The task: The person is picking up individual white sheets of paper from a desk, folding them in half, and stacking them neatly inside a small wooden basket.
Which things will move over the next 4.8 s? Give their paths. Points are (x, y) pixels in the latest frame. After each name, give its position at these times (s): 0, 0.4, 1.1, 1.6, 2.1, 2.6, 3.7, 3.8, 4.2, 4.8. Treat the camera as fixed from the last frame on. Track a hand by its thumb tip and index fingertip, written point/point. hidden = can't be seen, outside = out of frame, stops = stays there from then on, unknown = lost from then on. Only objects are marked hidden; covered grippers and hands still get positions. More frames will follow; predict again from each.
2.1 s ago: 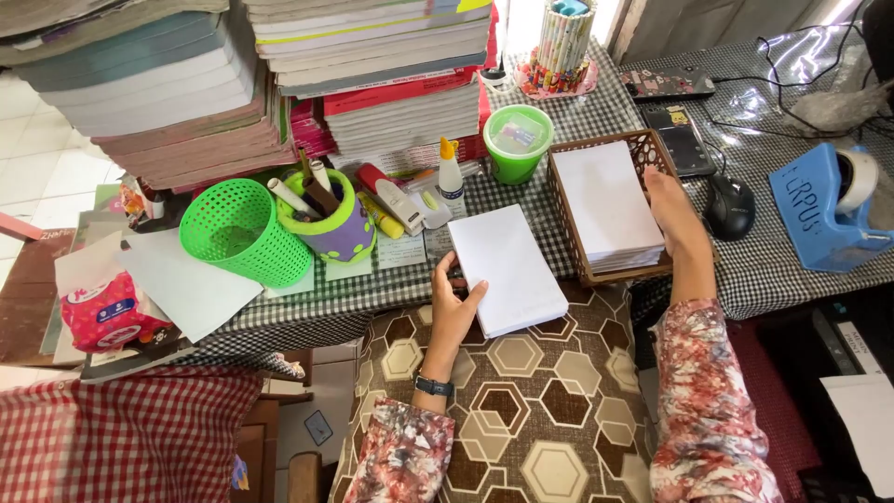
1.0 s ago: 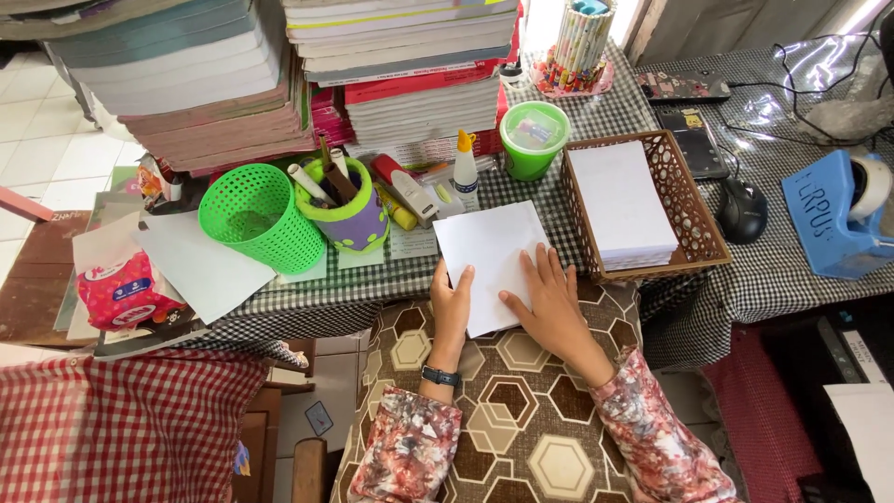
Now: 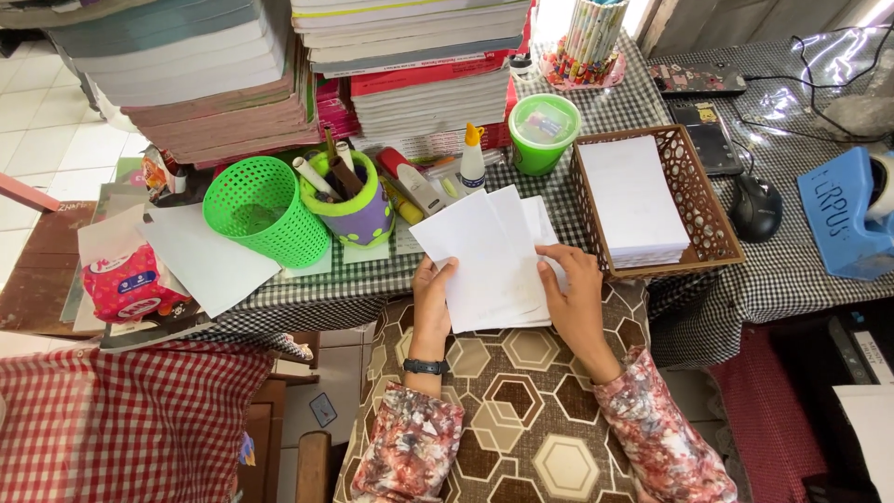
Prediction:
bunch of white paper sheets: (482, 260) (482, 258) (491, 253) (488, 250) (489, 254) (496, 263) (513, 250) (517, 250) (536, 234) (558, 233)
left hand: (456, 260)/(445, 244) (455, 258)/(448, 244) (433, 253)/(435, 245) (445, 250)/(442, 243) (441, 250)/(441, 244) (477, 268)/(456, 247) (514, 261)/(469, 215) (516, 264)/(470, 216) (511, 269)/(468, 225) (502, 266)/(493, 247)
right hand: (545, 263)/(536, 249) (540, 267)/(549, 252) (569, 260)/(569, 250) (537, 267)/(540, 276) (532, 274)/(560, 284) (522, 278)/(547, 248) (548, 258)/(568, 221) (545, 259)/(567, 220) (543, 264)/(561, 216) (537, 267)/(551, 227)

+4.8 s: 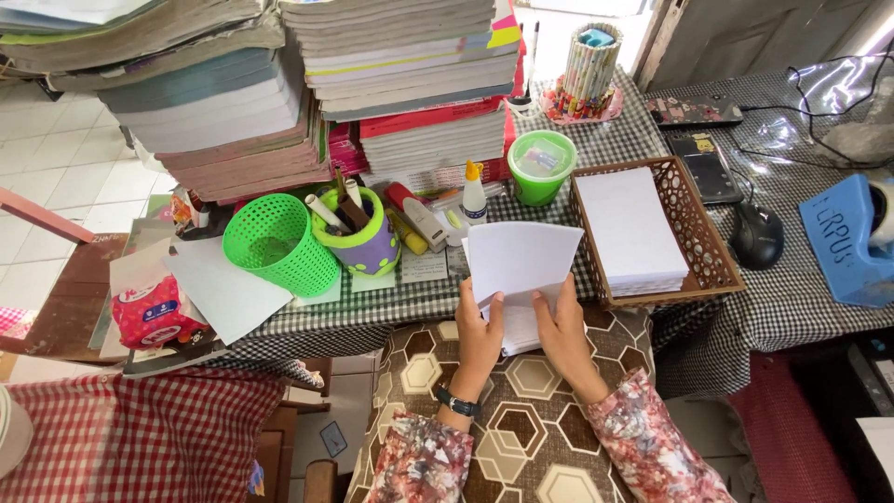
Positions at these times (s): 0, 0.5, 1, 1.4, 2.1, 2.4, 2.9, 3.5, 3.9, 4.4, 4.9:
stack of white paper sheets: (520, 328) (520, 328) (520, 328) (497, 298) (519, 354) stops
bunch of white paper sheets: (521, 265) (634, 225) (612, 227) (620, 255) (620, 255) (620, 255) (620, 255) (620, 255) (620, 255) hidden hidden
bunch of faintly printed white sheets: hidden (522, 288) (522, 288) (519, 283) (503, 273) (495, 267) (498, 269) (529, 290) (529, 262) (629, 222) (626, 223)
left hand: (500, 293)/(491, 275) (490, 295)/(466, 271) (486, 291)/(464, 271) (471, 285)/(467, 276) (455, 282)/(454, 275) (443, 285)/(442, 279) (455, 285)/(455, 278) (488, 293)/(475, 261) (488, 293)/(479, 266) (514, 311)/(485, 274) (513, 312)/(486, 273)
right hand: (533, 294)/(547, 255) (670, 241)/(685, 216) (649, 246)/(673, 207) (585, 254)/(585, 239) (542, 281)/(550, 280) (618, 267)/(633, 261) (554, 284)/(536, 278) (543, 297)/(551, 262) (559, 291)/(567, 267) (656, 252)/(674, 220) (650, 245)/(676, 220)

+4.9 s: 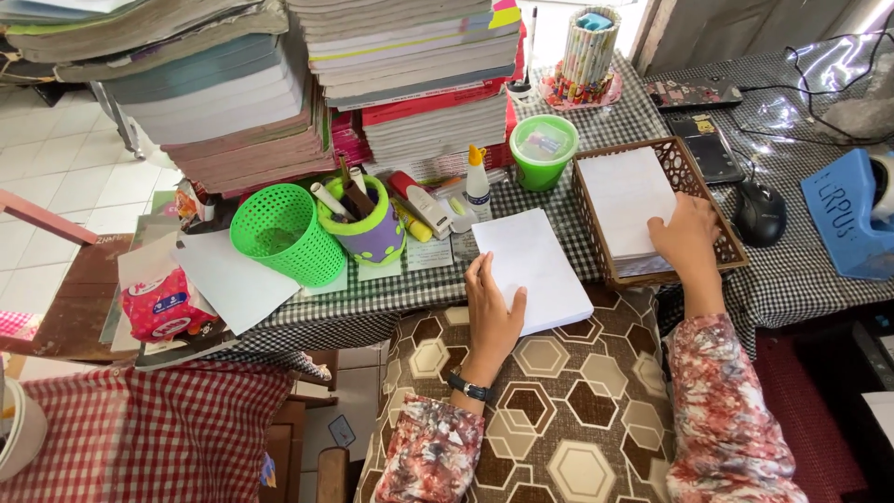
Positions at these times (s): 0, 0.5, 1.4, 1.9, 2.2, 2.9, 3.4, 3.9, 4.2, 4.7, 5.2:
stack of white paper sheets: (532, 270) (532, 270) (523, 267) (469, 257) stops
bunch of white sheets with yellowish strip: hidden hidden hidden (519, 267) (535, 256) (530, 267) (443, 262) (496, 264) (495, 272) (501, 277) (508, 287)
left hand: (521, 290)/(493, 254) (509, 282)/(476, 259) (522, 294)/(487, 274) (498, 293)/(477, 261) (504, 288)/(484, 257) (476, 279)/(479, 261) (417, 268)/(424, 262) (447, 272)/(435, 256) (464, 272)/(439, 255) (472, 279)/(456, 257) (458, 279)/(443, 259)
right hand: (655, 221)/(679, 196) (660, 195)/(677, 189) (541, 285)/(564, 246) (547, 297)/(564, 254) (562, 274)/(581, 240) (575, 252)/(579, 245) (555, 275)/(548, 264) (552, 269)/(557, 263) (548, 275)/(557, 265) (547, 284)/(545, 267) (556, 288)/(549, 275)

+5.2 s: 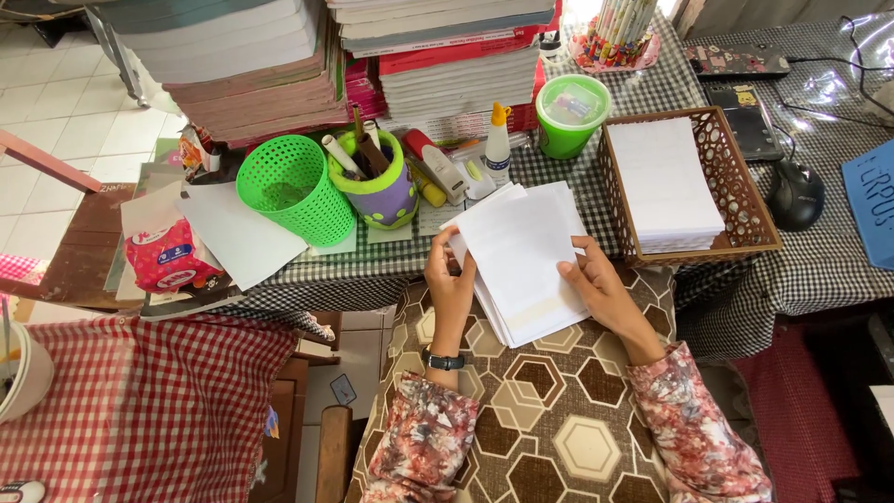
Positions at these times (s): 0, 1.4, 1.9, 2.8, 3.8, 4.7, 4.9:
bunch of white sheets with yellowish strip: (522, 263) (536, 258) (535, 261) (544, 250) (556, 243) (547, 245) (542, 258)
left hand: (471, 251)/(457, 229) (467, 240)/(473, 239) (479, 233)/(477, 212) (503, 280)/(501, 239) (524, 316)/(517, 244) (500, 266)/(507, 249) (511, 269)/(517, 251)
right hand: (572, 266)/(566, 253) (573, 258)/(566, 244) (571, 260)/(564, 244) (582, 251)/(575, 237) (589, 248)/(583, 234) (590, 250)/(585, 235) (584, 258)/(576, 244)

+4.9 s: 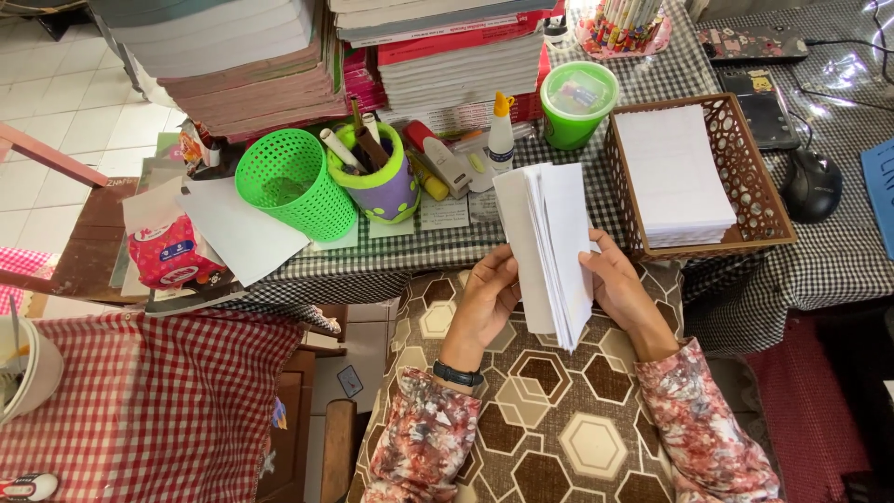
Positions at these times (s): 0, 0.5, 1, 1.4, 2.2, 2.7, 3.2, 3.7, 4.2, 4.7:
bunch of white sheets with yellowish strip: (546, 251) (551, 249) (577, 209) (576, 217) (578, 213) (578, 222) (578, 213) (783, 149) (758, 146) (756, 153)
left hand: (515, 263)/(521, 245) (513, 262)/(513, 244) (520, 248)/(517, 216) (550, 242)/(500, 194) (527, 218)/(518, 187) (553, 189)/(551, 182) (546, 233)/(516, 207) (529, 235)/(518, 214) (520, 236)/(511, 217) (519, 241)/(495, 217)
right hand: (589, 251)/(581, 236) (595, 248)/(584, 232) (599, 243)/(614, 213) (583, 242)/(607, 203) (588, 242)/(614, 193) (589, 243)/(618, 193) (587, 248)/(614, 201) (806, 208)/(821, 181) (803, 168)/(823, 123) (768, 176)/(823, 123)

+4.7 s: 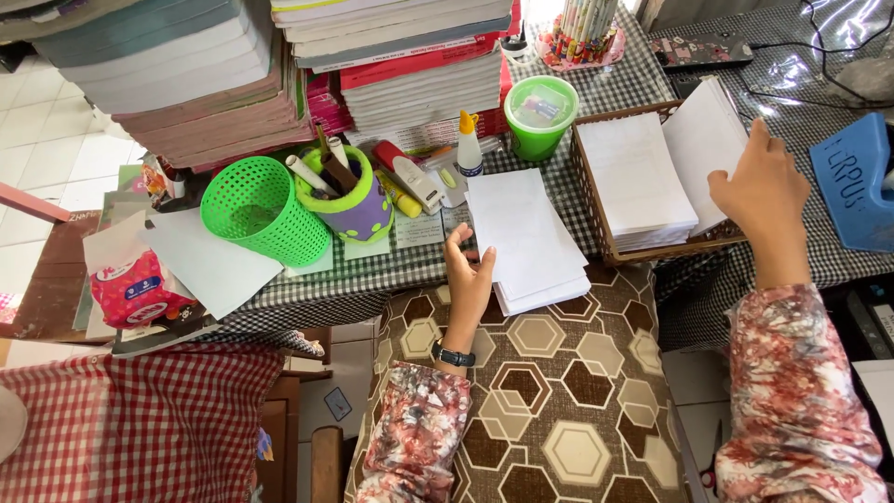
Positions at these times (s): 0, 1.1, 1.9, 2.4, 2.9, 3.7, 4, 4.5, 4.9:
stack of white paper sheets: (525, 239) (513, 242) (516, 246) (500, 236) (505, 223) stops
thin bunch of white sheets: hidden (507, 241) (525, 249) (604, 213) (512, 258) (512, 248) (514, 242) (532, 250) (441, 229)
left hand: (490, 249)/(466, 226) (497, 267)/(473, 239) (484, 257)/(481, 239) (474, 257)/(446, 244) (498, 264)/(497, 254) (479, 254)/(473, 235) (489, 263)/(477, 239) (508, 263)/(475, 226) (438, 247)/(409, 231)
right hand: (719, 172)/(763, 119) (528, 264)/(544, 216) (552, 273)/(575, 221) (616, 237)/(613, 217) (515, 276)/(525, 241) (548, 257)/(552, 225) (546, 259)/(563, 223) (549, 264)/(556, 224) (545, 261)/(558, 232)

